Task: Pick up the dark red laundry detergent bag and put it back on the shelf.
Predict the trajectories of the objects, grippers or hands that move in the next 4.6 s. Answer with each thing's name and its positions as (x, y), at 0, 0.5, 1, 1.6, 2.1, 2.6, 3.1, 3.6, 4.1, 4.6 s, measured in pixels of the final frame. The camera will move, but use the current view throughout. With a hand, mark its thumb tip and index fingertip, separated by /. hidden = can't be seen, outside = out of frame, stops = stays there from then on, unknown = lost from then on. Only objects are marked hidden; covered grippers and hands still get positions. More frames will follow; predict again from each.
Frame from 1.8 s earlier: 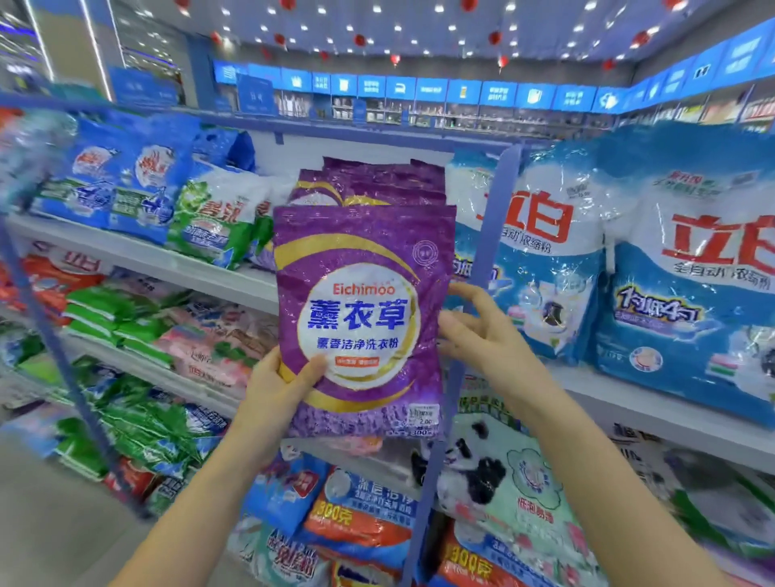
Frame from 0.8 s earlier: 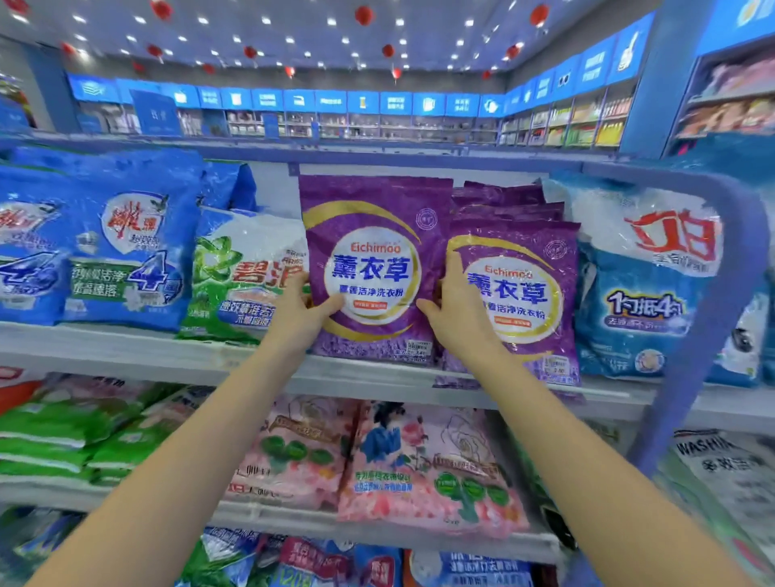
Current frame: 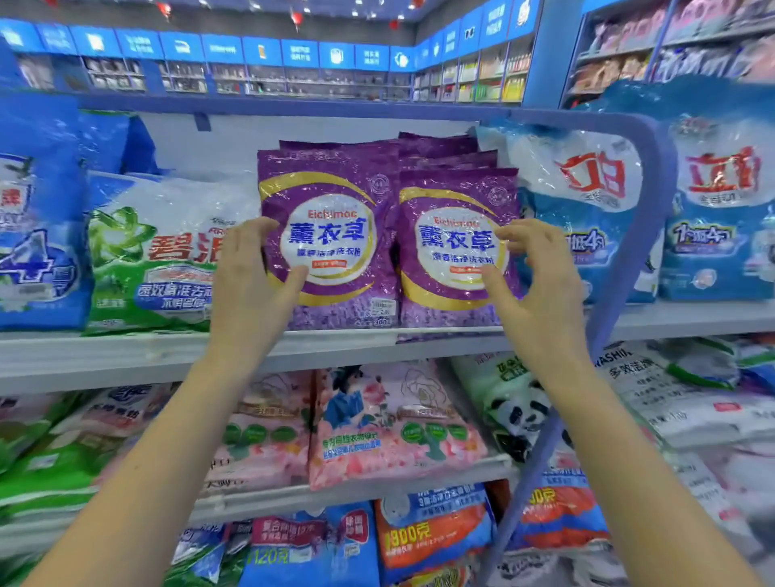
left hand: (303, 265)/(275, 225) (479, 413)/(504, 410) (692, 470)/(718, 486) (727, 386)/(736, 398) (747, 398)/(738, 404) outside outside outside outside outside/(759, 480)
right hand: (486, 266)/(492, 237) outside outside outside (767, 340)/(768, 337) outside outside outside outside outside

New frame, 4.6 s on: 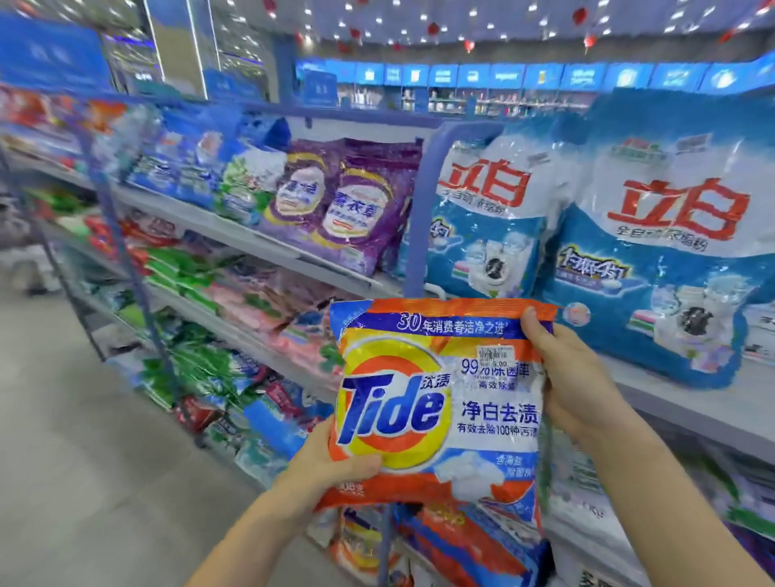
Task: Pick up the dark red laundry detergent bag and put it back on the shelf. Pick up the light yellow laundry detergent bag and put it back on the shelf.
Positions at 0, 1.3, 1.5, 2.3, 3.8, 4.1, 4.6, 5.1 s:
small orange Tide detergent bag: (438, 405) outside outside outside (35, 127) (40, 125) (34, 134) (43, 129)
left hand: (386, 495)/(389, 430) outside outside outside (29, 122)/(45, 126) (36, 121)/(47, 124) (26, 128)/(35, 135) (37, 124)/(45, 129)
right hand: (522, 314)/(493, 327) (51, 234)/(47, 223) (11, 221)/(4, 212) outside (41, 123)/(48, 123) (44, 122)/(56, 122) (46, 134)/(61, 139) (53, 131)/(65, 134)

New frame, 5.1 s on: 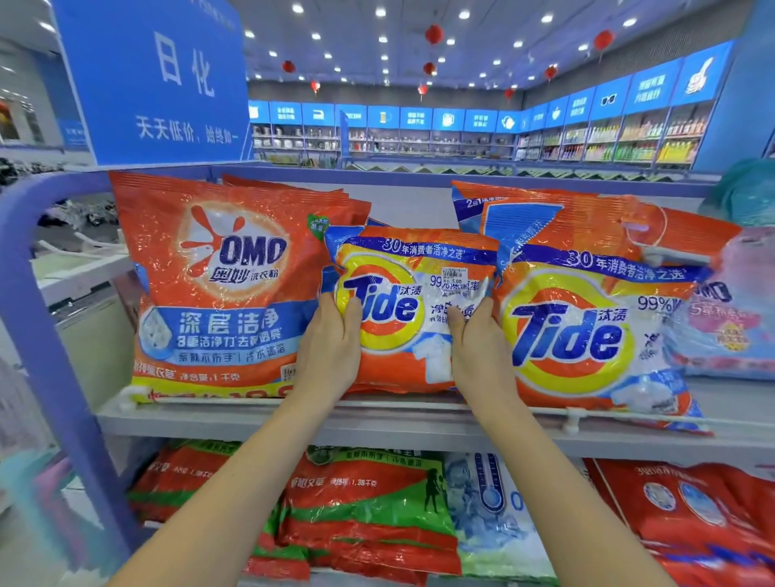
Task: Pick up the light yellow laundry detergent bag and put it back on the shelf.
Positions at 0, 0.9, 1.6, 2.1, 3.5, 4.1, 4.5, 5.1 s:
small orange Tide detergent bag: (409, 309) (410, 335) (408, 329) (422, 338) hidden hidden hidden hidden
left hand: (353, 295)/(353, 303) (363, 369)/(327, 304) (366, 353)/(333, 297) (434, 407)/(443, 402) outside outside outside outside
right hand: (450, 305)/(466, 305) (425, 368)/(472, 303) (416, 361)/(475, 305) outside/(767, 534) unknown

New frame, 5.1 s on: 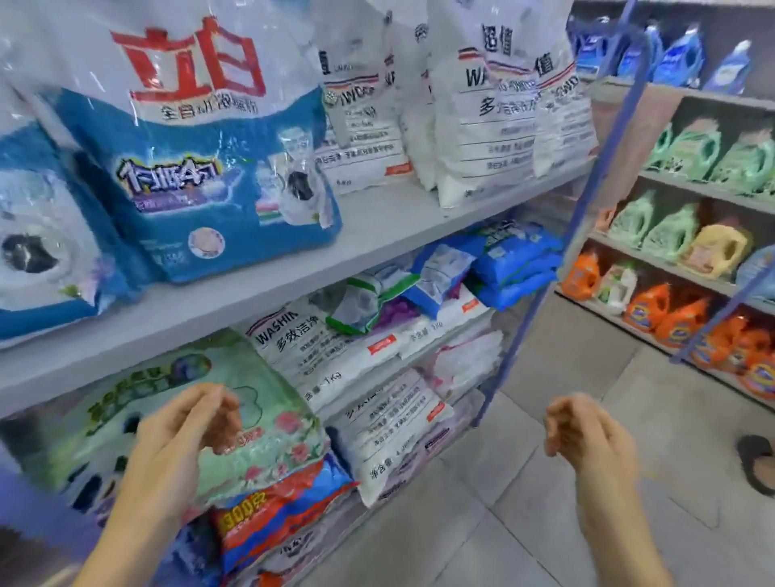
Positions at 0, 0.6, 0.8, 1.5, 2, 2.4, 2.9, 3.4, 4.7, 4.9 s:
green and white Ariel detergent bag: (371, 299) (373, 297) (371, 291) (354, 347) (316, 369) (154, 570) hidden hidden hidden hidden
left hand: (214, 387)/(241, 403) (180, 466)/(228, 453) (178, 494)/(223, 480) (358, 398)/(330, 392) (310, 379)/(268, 399) (134, 526)/(8, 577) unknown
right hand: (574, 396)/(547, 414) (376, 355)/(357, 323) (377, 324)/(357, 309) (386, 254)/(374, 268) (353, 334)/(316, 267) (148, 491)/(176, 456) unknown

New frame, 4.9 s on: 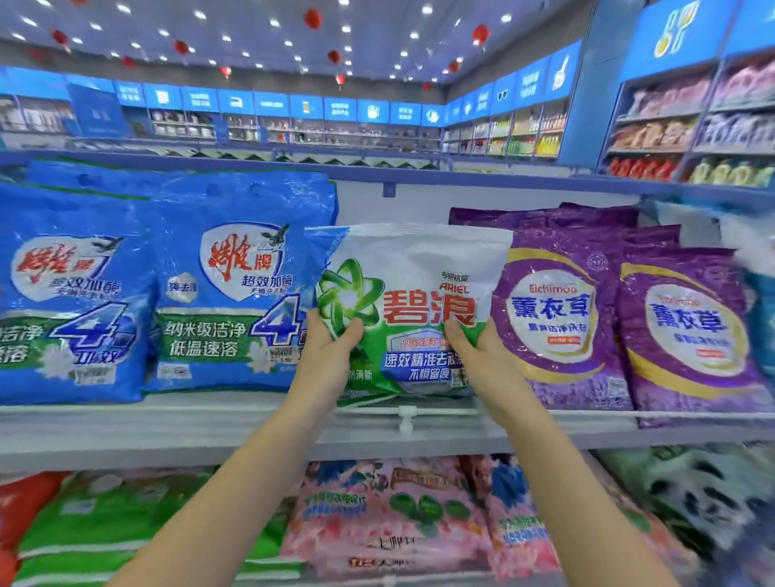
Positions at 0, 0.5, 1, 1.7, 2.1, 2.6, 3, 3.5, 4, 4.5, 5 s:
green and white Ariel detergent bag: (406, 315) (405, 327) (402, 332) (390, 325) stops
left hand: (357, 317)/(321, 297) (349, 322)/(326, 308) (331, 320)/(326, 336) (437, 478)/(456, 496) outside outside outside outside outside outside outside
right hand: (444, 318)/(452, 313) (460, 316)/(459, 341) (476, 316)/(484, 314) outside unknown

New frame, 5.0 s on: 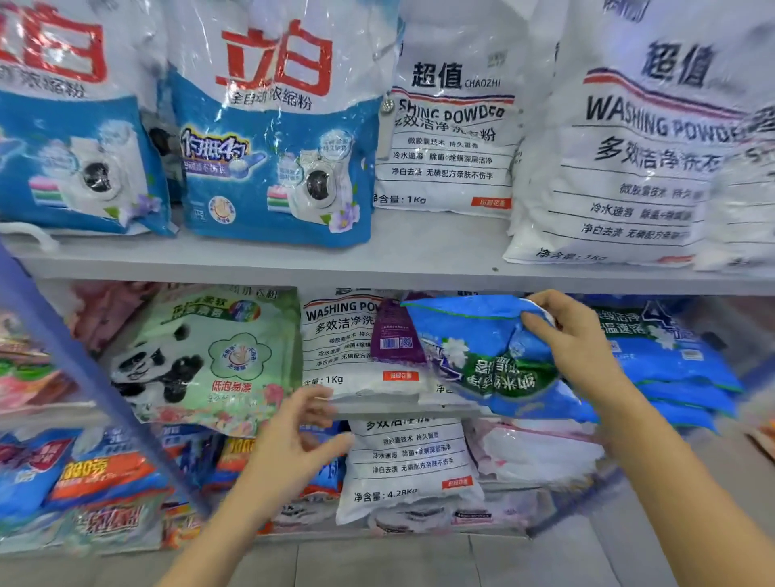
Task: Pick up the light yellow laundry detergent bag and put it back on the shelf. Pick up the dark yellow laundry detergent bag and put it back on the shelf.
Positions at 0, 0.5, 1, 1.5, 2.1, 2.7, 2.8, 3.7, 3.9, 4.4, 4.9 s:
blue Diao detergent bag: (494, 351) (498, 348) (418, 295) (343, 261) (423, 199) (446, 187) (423, 182) (187, 198) (103, 234) outside outside
left hand: (350, 438)/(339, 394) (456, 405)/(462, 376) (365, 298)/(355, 258) (303, 348)/(323, 334) (327, 324)/(298, 219) (334, 315)/(348, 277) (327, 273)/(347, 236) (81, 230)/(128, 226) outside/(43, 270) outside unknown
right hand: (518, 315)/(516, 316) (577, 258)/(528, 266) (569, 357)/(488, 330) (418, 153)/(410, 193) (394, 1)/(411, 33) outside outside (259, 215)/(268, 210) (199, 226)/(190, 233) outside outside

